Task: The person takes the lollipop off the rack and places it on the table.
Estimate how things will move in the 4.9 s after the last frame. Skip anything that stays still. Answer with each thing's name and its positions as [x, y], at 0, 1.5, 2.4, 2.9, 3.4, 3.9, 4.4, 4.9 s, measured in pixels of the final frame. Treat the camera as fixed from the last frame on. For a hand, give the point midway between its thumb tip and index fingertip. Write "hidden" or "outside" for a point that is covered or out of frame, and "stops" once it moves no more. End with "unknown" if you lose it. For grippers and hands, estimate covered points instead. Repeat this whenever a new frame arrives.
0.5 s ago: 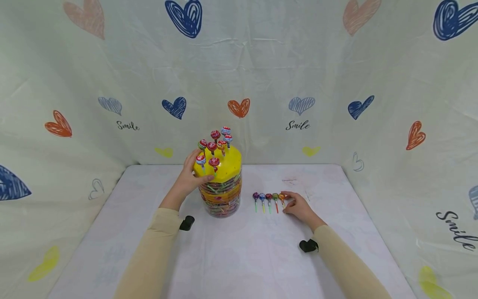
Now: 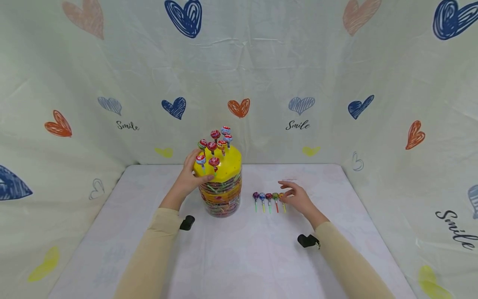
red lollipop: [214, 164] [214, 164] [222, 157] [250, 165] [270, 175] [284, 183] [289, 194] [289, 197]
right hand: [278, 192] [218, 173] [222, 166] [249, 170] [269, 179] [283, 187] [289, 197] [288, 200]

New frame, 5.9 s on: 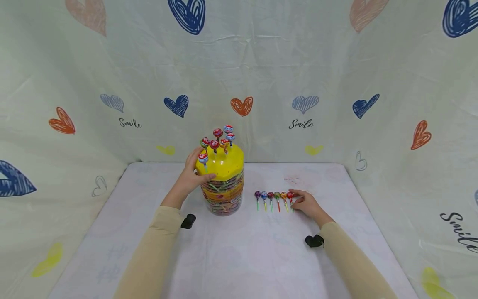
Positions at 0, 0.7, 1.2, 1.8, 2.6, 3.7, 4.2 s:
blue lollipop: [231, 137] [231, 137] [231, 137] [231, 137] [229, 138] [254, 184] [256, 203]
right hand: [289, 200] [284, 182] [254, 162] [232, 149] [229, 146] [252, 189] [254, 207]

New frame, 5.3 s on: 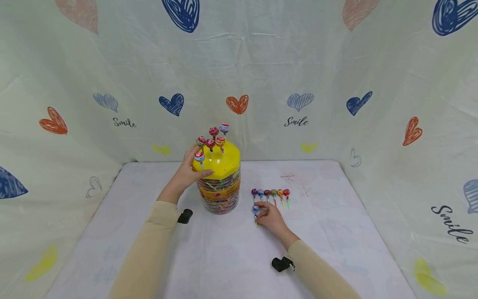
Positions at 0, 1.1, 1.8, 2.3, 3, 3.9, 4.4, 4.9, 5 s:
orange lollipop: [220, 142] [220, 142] [220, 142] [220, 142] [220, 142] [221, 140] [242, 151] [253, 171] [255, 176]
right hand: [252, 214] [253, 214] [254, 212] [246, 178] [225, 154] [219, 150] [240, 158] [251, 176] [253, 180]

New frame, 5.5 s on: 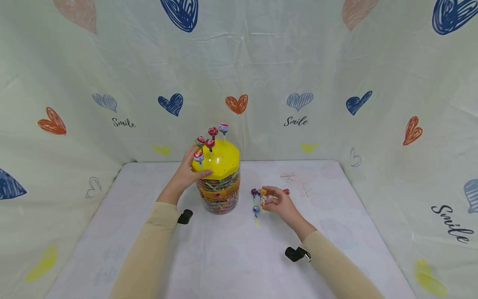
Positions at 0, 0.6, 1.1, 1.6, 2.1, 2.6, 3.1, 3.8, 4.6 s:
orange lollipop: [263, 194] [264, 208] [263, 210] stops
right hand: [261, 199] [262, 213] [261, 216] [260, 216] [259, 216] [259, 215] [259, 216] [260, 214] [240, 165]

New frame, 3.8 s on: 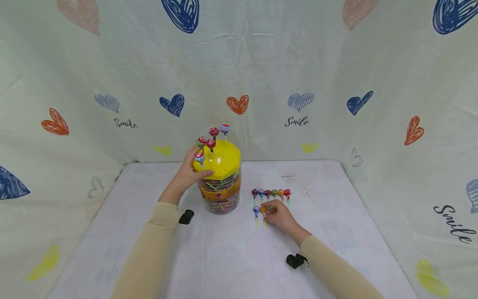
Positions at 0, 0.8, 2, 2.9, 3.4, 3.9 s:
dark red lollipop: [211, 145] [211, 145] [210, 145] [235, 151] [254, 170] [266, 188]
right hand: [261, 214] [241, 165] [211, 154] [234, 158] [252, 174] [264, 191]

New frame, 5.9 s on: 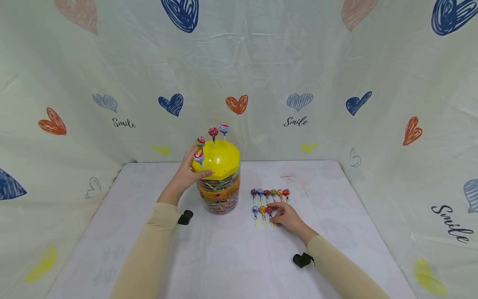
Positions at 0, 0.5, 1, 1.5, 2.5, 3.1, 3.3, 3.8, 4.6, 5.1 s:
blue lollipop: [223, 129] [223, 129] [223, 129] [223, 129] [223, 130] [233, 129] [240, 136] [251, 157] [267, 180] [274, 194]
right hand: [267, 215] [266, 215] [263, 196] [241, 160] [218, 138] [230, 136] [237, 141] [249, 161] [265, 184] [273, 199]

